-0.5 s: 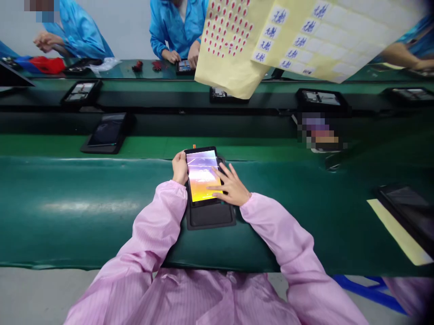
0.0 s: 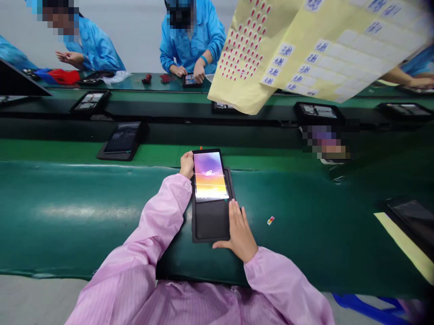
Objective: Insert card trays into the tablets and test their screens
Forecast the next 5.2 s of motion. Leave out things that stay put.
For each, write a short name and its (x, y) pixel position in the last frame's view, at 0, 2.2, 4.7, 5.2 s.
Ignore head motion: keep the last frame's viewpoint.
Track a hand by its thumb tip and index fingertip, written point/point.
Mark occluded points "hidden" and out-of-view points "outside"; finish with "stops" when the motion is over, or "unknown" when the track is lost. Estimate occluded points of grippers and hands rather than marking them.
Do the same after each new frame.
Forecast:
black tablet: (210, 175) (226, 190) stops
black tablet: (123, 138) (152, 193) (176, 208) (176, 208)
black foam tray: (212, 208) (221, 217) stops
black foam tray: (123, 143) (156, 202) (178, 214) (178, 214)
small orange card tray: (201, 148) (217, 162) stops
left hand: (193, 149)/(195, 152) (154, 219)/(150, 202) unknown
right hand: (210, 247)/(231, 203) (169, 228)/(186, 199) (208, 189)/(227, 175) (212, 193)/(219, 178)

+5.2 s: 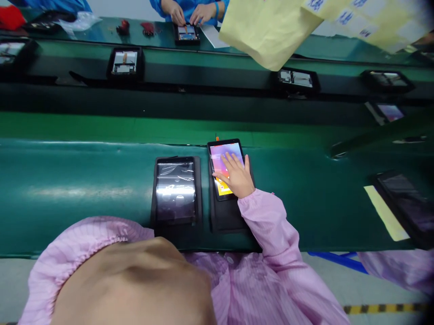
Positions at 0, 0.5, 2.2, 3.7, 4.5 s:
black tablet: (228, 168) (228, 168) hidden (248, 199) (249, 199)
black foam tray: (231, 200) (231, 200) (263, 198) (280, 195) (280, 195)
small orange card tray: (218, 138) (218, 138) hidden (218, 211) (219, 210)
right hand: (214, 172)/(221, 157) (227, 203)/(236, 181) (275, 229)/(299, 191) (242, 217)/(247, 192) (229, 226)/(233, 200)

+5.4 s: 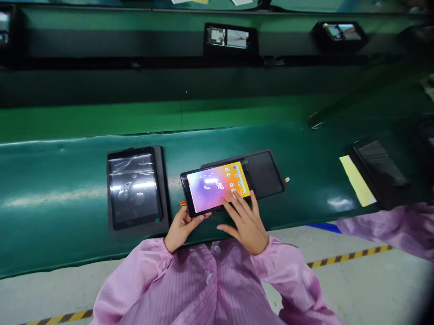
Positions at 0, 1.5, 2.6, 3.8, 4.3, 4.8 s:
black tablet: (217, 188) (202, 178) hidden (188, 239) hidden (139, 222)
black foam tray: (248, 178) (248, 178) (248, 178) (248, 178) (248, 178) (209, 179)
small orange card tray: (183, 204) (198, 133) (223, 206) (252, 172) (258, 201) (248, 200)
left hand: (205, 216)/(199, 207) (193, 133)/(198, 134) (193, 194)/(205, 180) (187, 157)/(196, 157) (199, 185)/(193, 172) (213, 201)/(200, 181)
right hand: (218, 223)/(221, 195) (196, 189)/(202, 167) (229, 209)/(226, 209) (258, 172)/(256, 173) (260, 200)/(259, 199) (249, 195)/(248, 194)

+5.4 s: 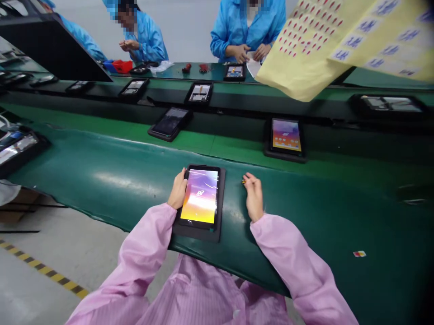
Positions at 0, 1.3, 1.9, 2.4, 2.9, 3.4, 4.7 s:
black tablet: (201, 196) (274, 231) (265, 235) (264, 235) (262, 235) (259, 233) (273, 230)
black tablet: (170, 122) (170, 122) (170, 122) (170, 122) (170, 122) (170, 122) (233, 126)
black foam tray: (201, 204) (268, 219) stops
black foam tray: (171, 125) (171, 125) (171, 125) (171, 125) (171, 125) (171, 125) (231, 132)
small orange card tray: (244, 181) hidden (291, 242) (289, 240) (284, 237) hidden (286, 219)
left hand: (187, 179)/(188, 170) (278, 220)/(281, 218) (266, 232)/(270, 229) (267, 234)/(269, 229) (268, 234)/(268, 228) (268, 235)/(270, 230) (222, 135)/(217, 138)
right hand: (251, 179)/(246, 179) (321, 243)/(307, 240) (298, 246)/(283, 241) (299, 244)/(283, 241) (295, 248)/(277, 243) (293, 245)/(274, 244) (315, 248)/(297, 225)

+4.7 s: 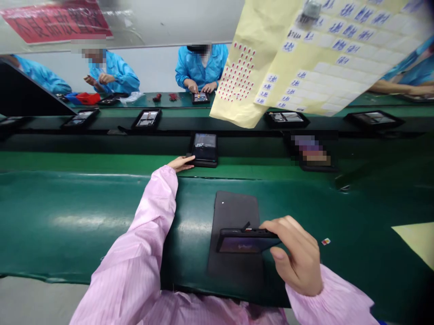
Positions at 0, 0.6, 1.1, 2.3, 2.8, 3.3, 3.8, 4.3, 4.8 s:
black tablet: (248, 241) (246, 238) (243, 228) (237, 219) (237, 219) (239, 231) stops
black tablet: (205, 147) (162, 186) (138, 221) (138, 221) (138, 221) (138, 221) (138, 221) (138, 222) (187, 220)
black foam tray: (235, 237) (235, 237) (235, 237) (235, 237) (235, 237) (243, 239) (242, 242) (236, 245) (235, 238)
black foam tray: (204, 153) (160, 191) (135, 223) (135, 223) (135, 223) (135, 223) (135, 223) (137, 224) (186, 221)
small orange card tray: (248, 230) (246, 227) (240, 202) (227, 181) (225, 182) (229, 191) stops
left hand: (196, 157)/(193, 160) (147, 195)/(141, 206) (194, 213)/(220, 196) (216, 188)/(236, 193) (213, 190)/(230, 192) (220, 195)/(229, 200) (212, 200)/(210, 192) (104, 219)/(116, 219) (157, 224)/(164, 216)
right hand: (274, 250)/(262, 232) (277, 249)/(259, 230) (277, 216)/(259, 206) (262, 226)/(271, 212) (259, 247)/(272, 224) (243, 286)/(273, 247) (244, 287)/(274, 250) (240, 290)/(270, 251) (242, 280)/(272, 248)

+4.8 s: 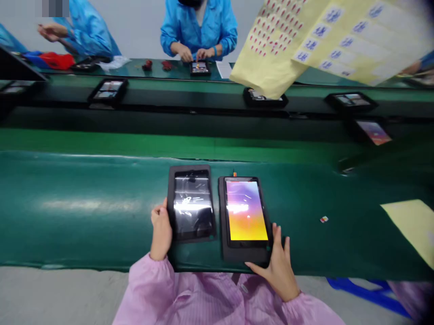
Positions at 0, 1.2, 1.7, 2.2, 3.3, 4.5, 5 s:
black tablet: (246, 211) (246, 211) (246, 211) (246, 211) (250, 212) (248, 202) (248, 203)
black tablet: (192, 203) (208, 204) (208, 204) (211, 206) (164, 196) (166, 201) (166, 201)
black foam tray: (245, 220) (255, 225) (255, 225) (255, 225) (251, 224) (253, 205) (252, 205)
black foam tray: (191, 204) (200, 205) (200, 205) (204, 205) (158, 198) (161, 205) (161, 205)
small orange card tray: (235, 174) (235, 174) (235, 174) (235, 174) (240, 175) (213, 206) (213, 207)
right hand: (248, 256)/(279, 228) (334, 219)/(335, 223) (338, 223)/(334, 223) (317, 232)/(313, 220) (251, 260)/(286, 230) (219, 241)/(229, 212) (231, 222)/(242, 198)

